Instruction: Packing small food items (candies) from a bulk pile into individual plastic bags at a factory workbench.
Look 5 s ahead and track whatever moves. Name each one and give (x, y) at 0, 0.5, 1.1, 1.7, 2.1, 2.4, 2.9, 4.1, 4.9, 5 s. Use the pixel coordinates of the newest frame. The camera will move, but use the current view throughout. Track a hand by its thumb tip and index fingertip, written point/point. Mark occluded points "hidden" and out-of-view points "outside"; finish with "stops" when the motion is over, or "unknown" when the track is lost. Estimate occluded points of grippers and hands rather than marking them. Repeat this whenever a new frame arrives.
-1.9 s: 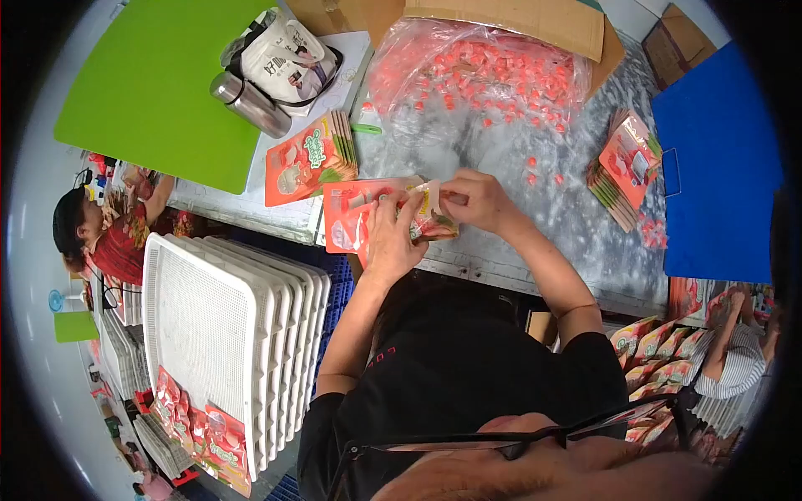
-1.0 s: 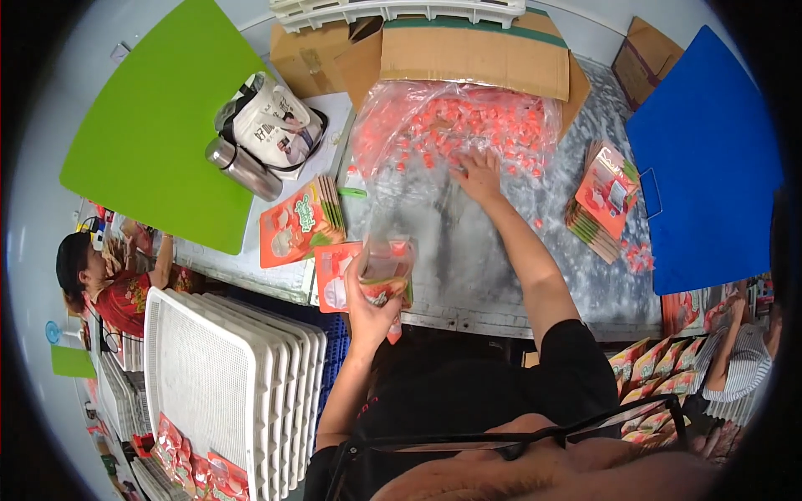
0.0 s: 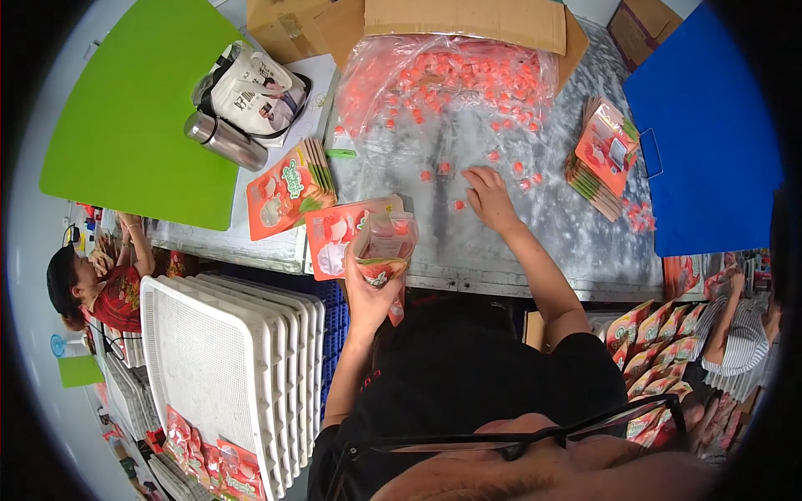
red Peeled Fudge pouch: (385, 254) (381, 254) (378, 255) (375, 258) (395, 276) (392, 265) (414, 245) (395, 243) (386, 246) (387, 244)
handful of red wrapped candies: (461, 184) (445, 187) (467, 199) (452, 202) (451, 202) (466, 183) (420, 223) hidden hidden hidden
handful of red wrapped candies: hidden hidden hidden hidden hidden hidden (512, 173) (474, 172) (468, 186) (464, 181)
left hand: (400, 275)/(368, 238) (395, 276)/(366, 239) (392, 277)/(366, 243) (387, 278)/(362, 244) (419, 286)/(368, 248) (418, 279)/(368, 235) (429, 256)/(400, 211) (408, 264)/(377, 231) (402, 261)/(373, 235) (400, 259)/(374, 235)
right hand: (469, 193)/(464, 175) (440, 190)/(428, 169) (497, 174)/(494, 157) (433, 219)/(424, 185) (438, 205)/(438, 197) (456, 181)/(456, 181) (406, 227)/(404, 212) (449, 183)/(457, 160) (446, 209)/(450, 171) (442, 206)/(445, 169)

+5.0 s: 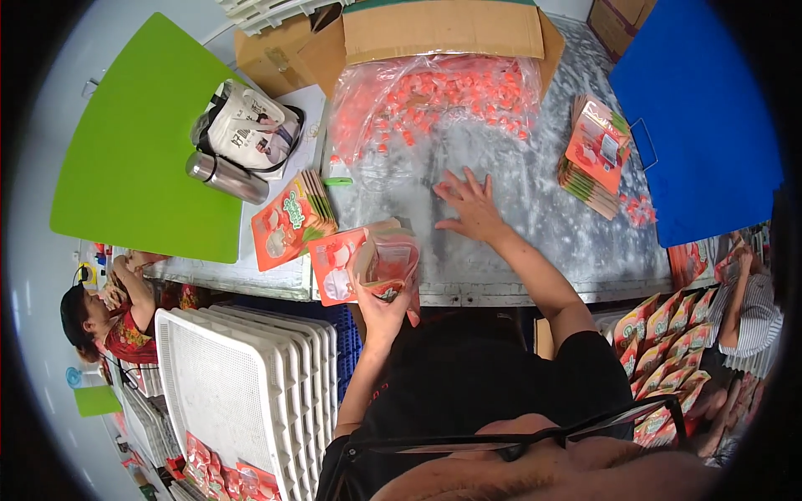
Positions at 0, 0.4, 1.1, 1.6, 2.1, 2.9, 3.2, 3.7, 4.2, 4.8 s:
red Peeled Fudge pouch: (388, 266) (401, 255) (428, 222) (411, 225) (415, 243) (419, 257) (418, 259) (415, 269) (418, 277) (412, 276)
handful of red wrapped candies: (460, 197) (469, 198) (433, 205) hidden hidden hidden hidden hidden hidden hidden
left hand: (402, 279)/(375, 258) (415, 272)/(381, 236) (432, 250)/(404, 208) (439, 252)/(372, 218) (437, 269)/(418, 229) (429, 261)/(428, 240) (404, 252)/(406, 242) (392, 256)/(400, 250) (381, 258)/(399, 247) (360, 262)/(382, 244)
right hand: (442, 223)/(441, 186) (455, 199)/(458, 193) (436, 180)/(423, 187) (442, 244)/(431, 233) (442, 264)/(428, 249) (463, 261)/(455, 258) (436, 232)/(432, 215) (422, 239)/(417, 235) (420, 246)/(413, 244) (413, 230)/(411, 226)

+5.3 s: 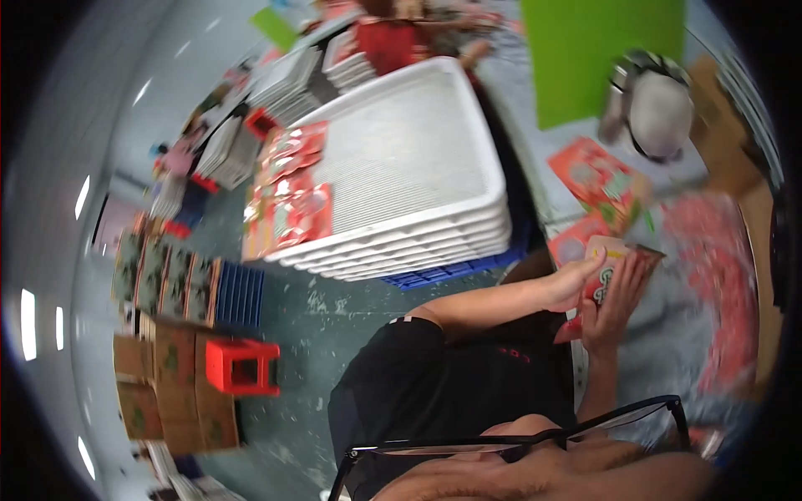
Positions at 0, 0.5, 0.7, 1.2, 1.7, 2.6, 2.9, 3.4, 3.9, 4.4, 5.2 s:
red Peeled Fudge pouch: (601, 286) (288, 169) (302, 142) stops
red Peeled Fudge pouch: (576, 250) (576, 250) (576, 250) (583, 264) (586, 263) (607, 286) (585, 275) (577, 276) (579, 292) (578, 294) (576, 298)
handful of red wrapped candies: hidden hidden hidden hidden hidden hidden hidden (669, 269) (653, 338) (650, 340) (644, 347)
left hand: (597, 245)/(617, 252) (267, 178)/(258, 186) (323, 145)/(296, 142) (605, 309)/(600, 299) (606, 300)/(596, 294) (594, 322)/(640, 284) (595, 287)/(619, 250) (583, 296)/(605, 257) (578, 312)/(606, 280) (576, 314)/(605, 283) (574, 316)/(605, 287)
right hand: (586, 299)/(625, 260) (632, 299)/(642, 279) (632, 315)/(640, 300) (628, 324)/(633, 314) (609, 313)/(615, 303) (604, 316)/(604, 302) (669, 262)/(675, 256) (656, 266)/(666, 256) (663, 360)/(687, 356) (639, 344)/(669, 335) (634, 392)/(651, 390)

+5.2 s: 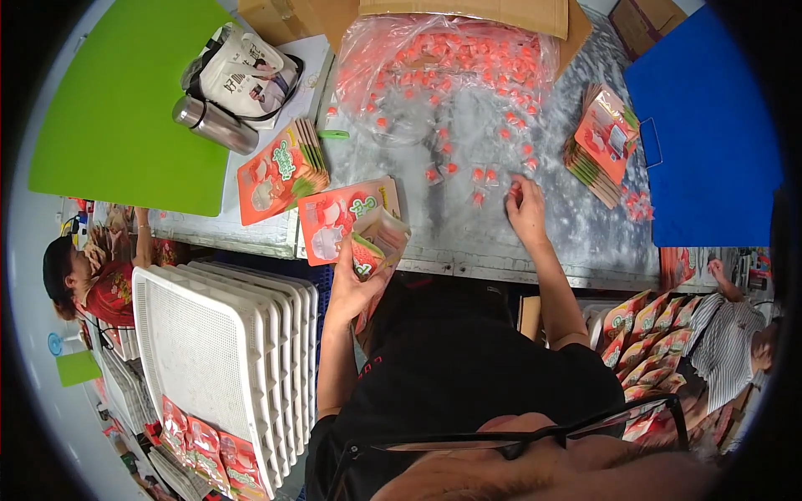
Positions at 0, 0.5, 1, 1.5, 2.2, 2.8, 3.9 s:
red Peeled Fudge pouch: (375, 250) (374, 248) (379, 242) (374, 229) (383, 218) (382, 222) (383, 229)
handful of red wrapped candies: (465, 175) (451, 171) (433, 174) (425, 194) hidden hidden hidden
handful of red wrapped candies: hidden hidden hidden (529, 158) (529, 158) (510, 171) (475, 165)
left hand: (382, 272)/(367, 227) (384, 272)/(363, 227) (388, 267)/(364, 222) (398, 243)/(380, 197) (403, 232)/(367, 199) (401, 240)/(361, 209) (398, 246)/(372, 214)
right hand: (509, 197)/(515, 177) (433, 185)/(433, 156) (416, 196)/(409, 169) (415, 193)/(416, 193) (460, 134)/(466, 118) (481, 180)/(497, 149) (479, 142)/(494, 114)

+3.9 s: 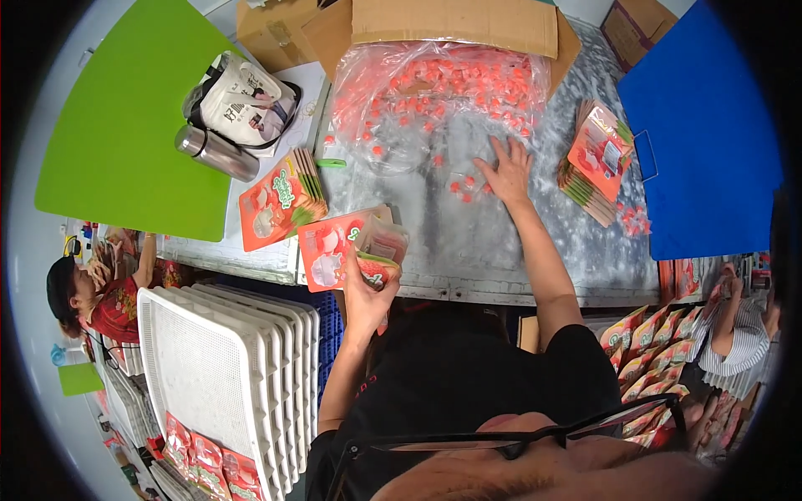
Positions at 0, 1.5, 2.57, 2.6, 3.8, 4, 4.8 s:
red Peeled Fudge pouch: (380, 257) (366, 243) (366, 266) (366, 267) (398, 277) (394, 256) (407, 231)
handful of red wrapped candies: hidden hidden (457, 188) (457, 189) (450, 207) (458, 212) (406, 219)
left hand: (394, 273)/(368, 242) (391, 257)/(350, 232) (391, 282)/(354, 253) (391, 282)/(353, 253) (418, 286)/(374, 240) (414, 281)/(370, 238) (431, 254)/(390, 211)
right hand: (473, 166)/(488, 138) (401, 180)/(401, 146) (460, 201)/(458, 170) (457, 206)/(452, 175) (441, 221)/(434, 202) (446, 215)/(446, 206) (413, 195)/(396, 188)

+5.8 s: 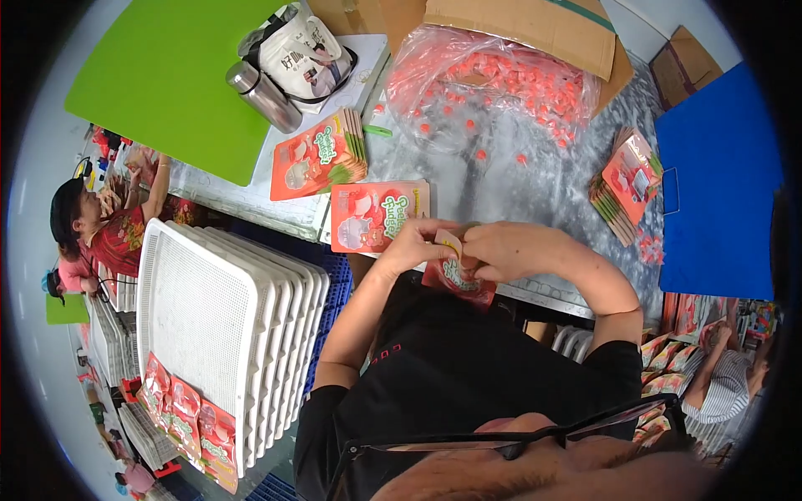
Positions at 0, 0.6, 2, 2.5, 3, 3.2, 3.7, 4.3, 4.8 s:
red Peeled Fudge pouch: (457, 269) (454, 263) (452, 240) (446, 241) (442, 244) (437, 248) (427, 244) (378, 243) (249, 284)
left hand: (450, 257)/(459, 228) (450, 249)/(454, 247) (445, 233)/(455, 229) (420, 221)/(429, 211) (425, 221)/(429, 208) (428, 225)/(429, 212) (384, 217)/(412, 203) (338, 236)/(369, 211) (203, 300)/(225, 290)
right hand: (484, 272)/(477, 264) (475, 273)/(478, 272) (463, 238)/(461, 228) (465, 213)/(466, 199) (451, 219)/(444, 214) (447, 218)/(440, 214) (441, 203)/(445, 185) (393, 202)/(392, 170) (314, 191)/(295, 194)

